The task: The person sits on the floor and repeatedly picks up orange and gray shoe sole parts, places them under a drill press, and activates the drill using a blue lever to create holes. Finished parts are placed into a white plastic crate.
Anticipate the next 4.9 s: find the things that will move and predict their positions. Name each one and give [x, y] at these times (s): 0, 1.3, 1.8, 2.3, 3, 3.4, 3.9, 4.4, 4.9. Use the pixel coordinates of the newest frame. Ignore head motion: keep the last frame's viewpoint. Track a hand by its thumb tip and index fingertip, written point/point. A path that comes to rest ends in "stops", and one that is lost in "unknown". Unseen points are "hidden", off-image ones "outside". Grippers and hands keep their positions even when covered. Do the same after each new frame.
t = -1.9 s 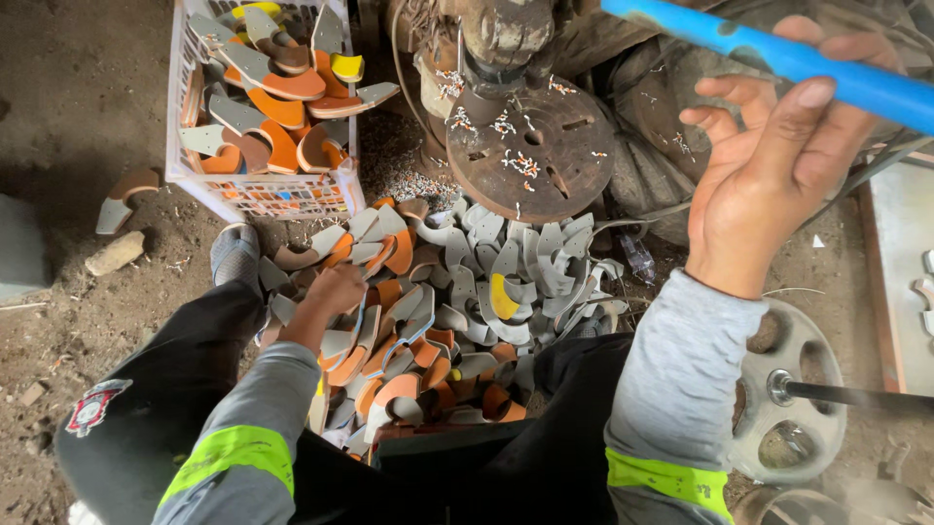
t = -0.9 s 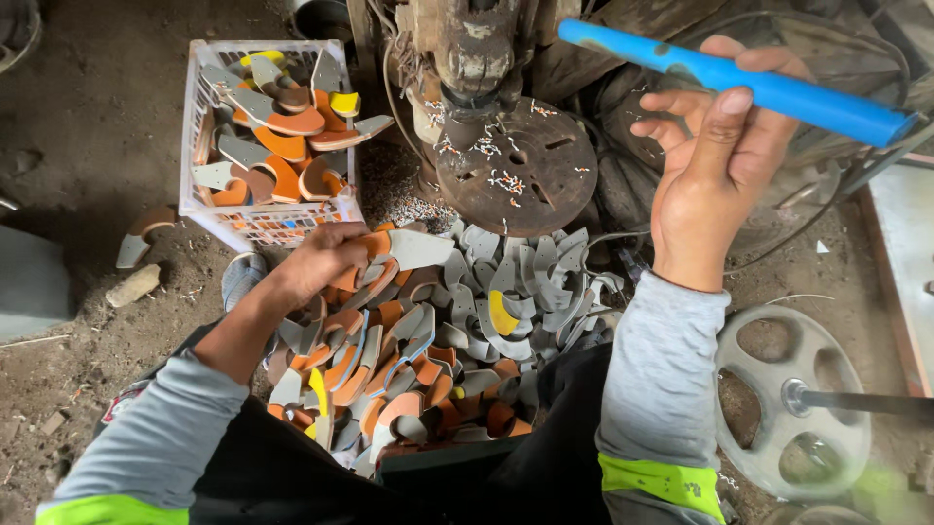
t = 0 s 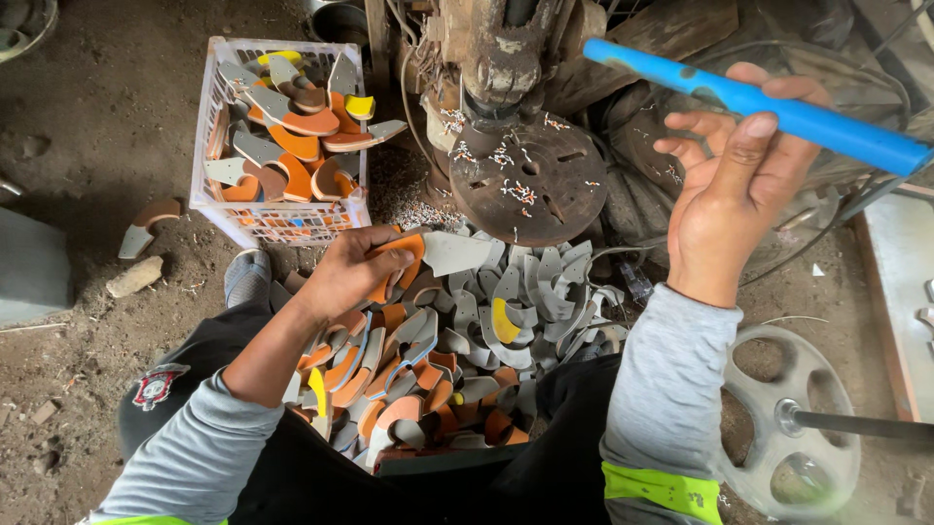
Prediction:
blue drill press lever: [756, 105] [843, 84] hidden hidden [606, 32] [654, 54] [734, 90] [756, 116] [751, 80]
orange and gray sole part: [428, 254] [423, 274] [420, 265] [428, 260] [407, 239] [354, 201] [427, 220] [434, 242] [439, 258]
left hand: [410, 257]/[409, 267] [412, 272]/[405, 276] [407, 262]/[406, 266] [414, 257]/[425, 258] [402, 247]/[404, 252] [358, 208]/[351, 225] [430, 222]/[431, 232] [431, 223]/[438, 232] [442, 244]/[433, 264]
right hand: [764, 119]/[768, 96] [773, 106]/[808, 74] unknown

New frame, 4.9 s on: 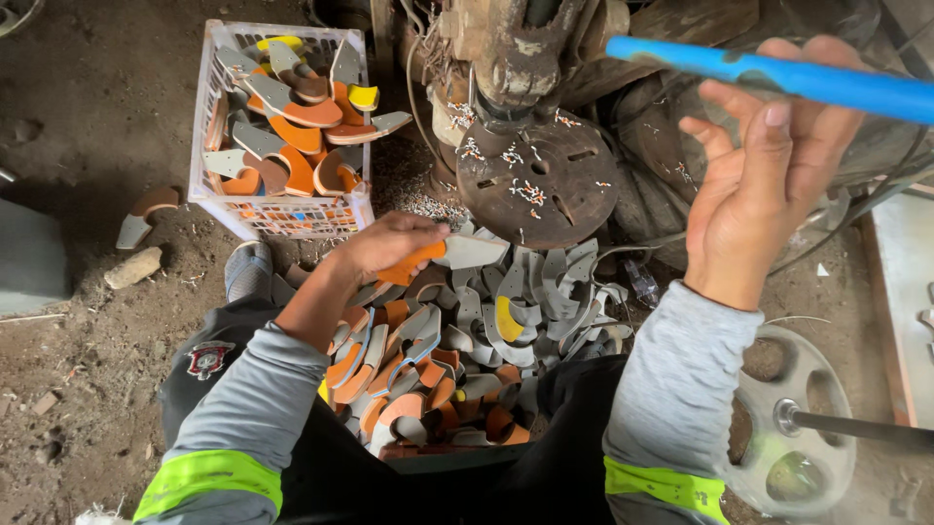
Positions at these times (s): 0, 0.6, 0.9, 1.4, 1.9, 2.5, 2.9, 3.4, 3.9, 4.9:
blue drill press lever: [773, 73] outside outside outside outside outside outside outside outside hidden
orange and gray sole part: [444, 249] [365, 231] [319, 179] [349, 101] [396, 76] [475, 312] [530, 320] [531, 310] [516, 317] [522, 306]
stack of orange and gray sole parts: [287, 104] [287, 104] [287, 104] [259, 68] [259, 33] [407, 266] [452, 254] [441, 249] [432, 254] [367, 230]
left hand: [447, 235]/[437, 255] [398, 247]/[405, 244] [255, 136]/[250, 141] [283, 90]/[246, 103] [259, 48]/[259, 37] [401, 244]/[426, 215] [363, 270]/[411, 242] [356, 272]/[406, 245] [361, 278]/[408, 246] [336, 200]/[355, 188]
right hand: [774, 114]/[814, 70] [431, 273]/[433, 261] [414, 297]/[429, 283] [386, 333]/[392, 303] [402, 300]/[418, 277] [398, 318]/[423, 282] [400, 343]/[419, 301] [398, 344]/[412, 303] [401, 341]/[413, 303] [408, 326]/[426, 299]

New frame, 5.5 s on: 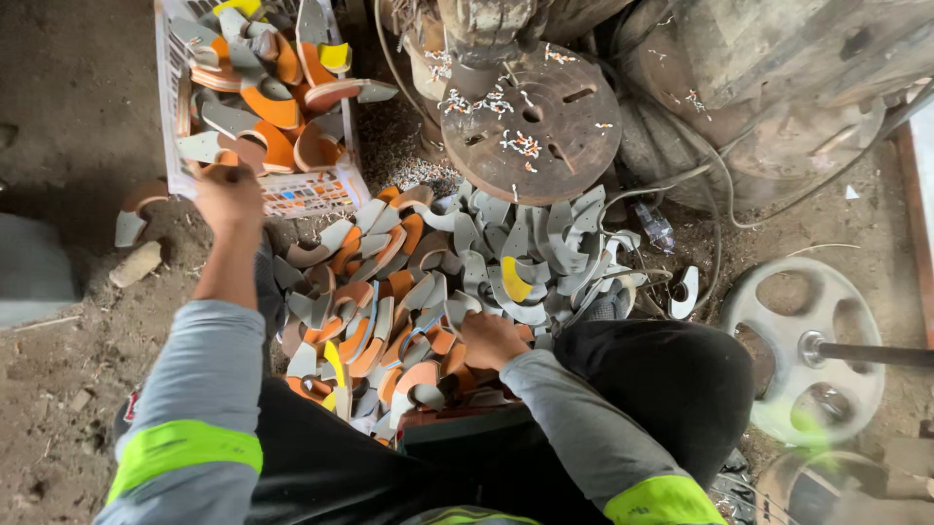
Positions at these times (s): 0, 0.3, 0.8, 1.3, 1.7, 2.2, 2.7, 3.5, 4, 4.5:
orange and gray sole part: [455, 350] [453, 321] stops
brown and gray sole parts: hidden hidden [401, 274] [424, 254] [421, 252] [391, 234] [372, 231] [398, 238] [392, 245] [391, 245]
yellow and gray sole part: [514, 274] [514, 274] [514, 274] [512, 269] [511, 266] [509, 262] [503, 260] [414, 268] stops
left hand: [242, 162]/[246, 173] [414, 303]/[407, 283] [415, 281]/[407, 268] [408, 242]/[418, 242] [383, 206]/[402, 237] [387, 229]/[389, 231] [366, 233]/[367, 234] [394, 221]/[419, 227] [388, 226]/[414, 228] [386, 225]/[409, 227]
right hand: [471, 349]/[476, 330] [484, 337]/[485, 325] [452, 307]/[470, 282] [455, 272]/[448, 260] [510, 227]/[440, 252] [515, 260]/[524, 254] [498, 285]/[516, 261] [405, 312]/[419, 277] stops

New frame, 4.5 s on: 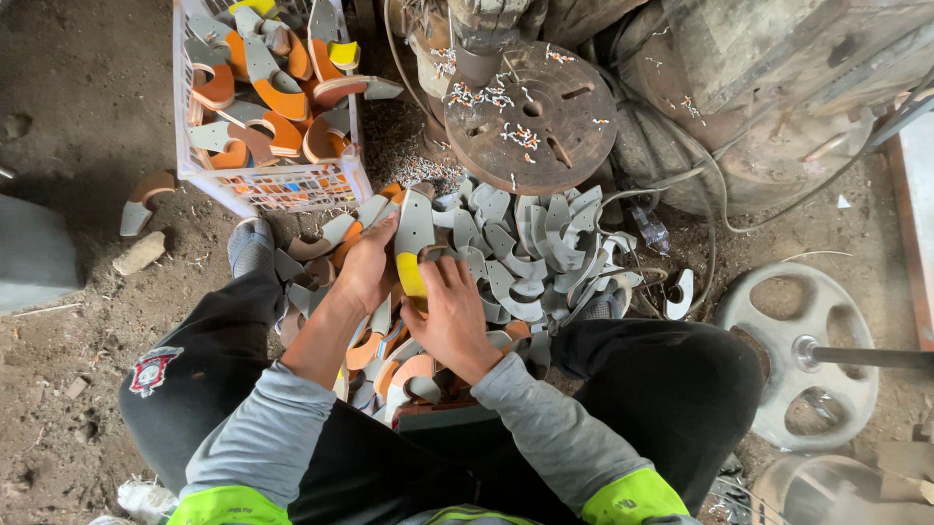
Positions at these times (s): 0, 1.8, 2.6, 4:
brown and gray sole parts: [394, 236] [416, 158] stops
yellow and gray sole part: [412, 255] [507, 303] stops
left hand: [389, 216]/[412, 220] [415, 155]/[418, 165] stops

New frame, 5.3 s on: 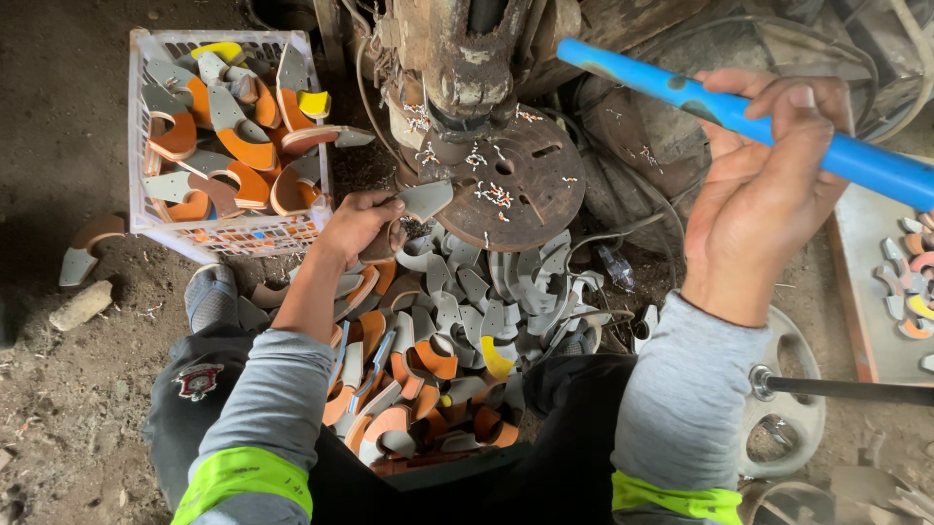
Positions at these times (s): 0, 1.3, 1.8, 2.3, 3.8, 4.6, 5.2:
blue drill press lever: [747, 120] [633, 178] [743, 124] [650, 14] [734, 106] [732, 110] [739, 127]
brown and gray sole parts: [404, 206] [403, 206] [407, 201] [423, 199] stops
left hand: [403, 203]/[408, 211] [403, 203]/[407, 208] [404, 202]/[408, 209] [420, 197]/[422, 205] stops
right hand: [803, 98]/[767, 128] [678, 217]/[661, 215] [764, 152]/[745, 150] outside [779, 126]/[758, 110] [775, 135]/[759, 117] [768, 142]/[752, 122]

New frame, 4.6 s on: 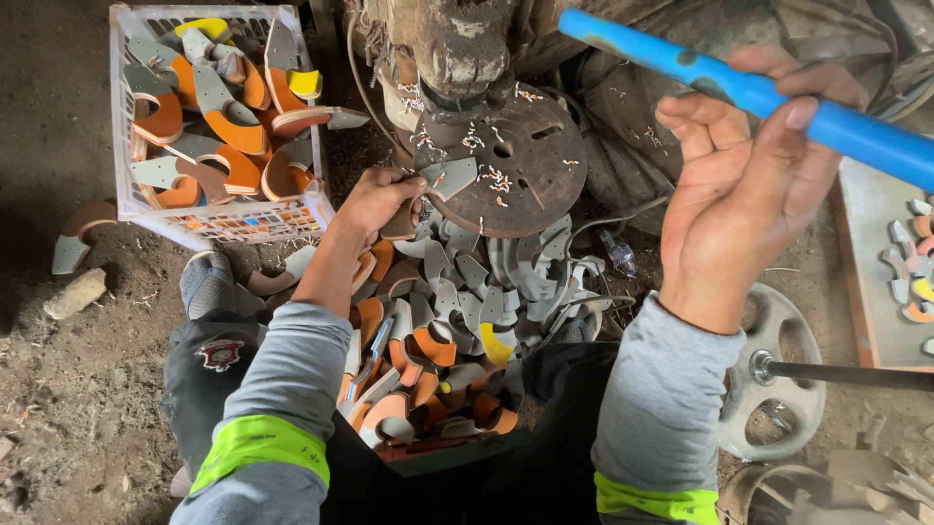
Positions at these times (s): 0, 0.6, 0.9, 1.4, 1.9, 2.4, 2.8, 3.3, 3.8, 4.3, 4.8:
blue drill press lever: [750, 93] [757, 112] [750, 114] [683, 151] [666, 140] outside [820, 29] [764, 104] [712, 141] [643, 156] [594, 14]
brown and gray sole parts: [426, 185] [424, 182] [425, 181] [424, 178] [424, 168] [417, 166] [420, 169] [421, 169] [424, 167] [409, 162] [425, 280]
left hand: [423, 182]/[426, 192] [423, 180]/[425, 191] [424, 179]/[426, 190] [424, 176]/[424, 189] [419, 171]/[423, 180] [414, 165]/[418, 174] [415, 165]/[422, 172] [416, 166]/[420, 175] [417, 166]/[421, 177] [409, 163]/[410, 172] [420, 274]/[419, 278]
right hand: [797, 121]/[779, 101] [790, 129]/[771, 107] [783, 129]/[765, 108] [728, 178]/[702, 177] [720, 155]/[694, 157] outside [832, 34]/[808, 12] [784, 112]/[771, 91] [742, 160]/[722, 153] [696, 177]/[672, 179] [799, 5]/[783, 5]

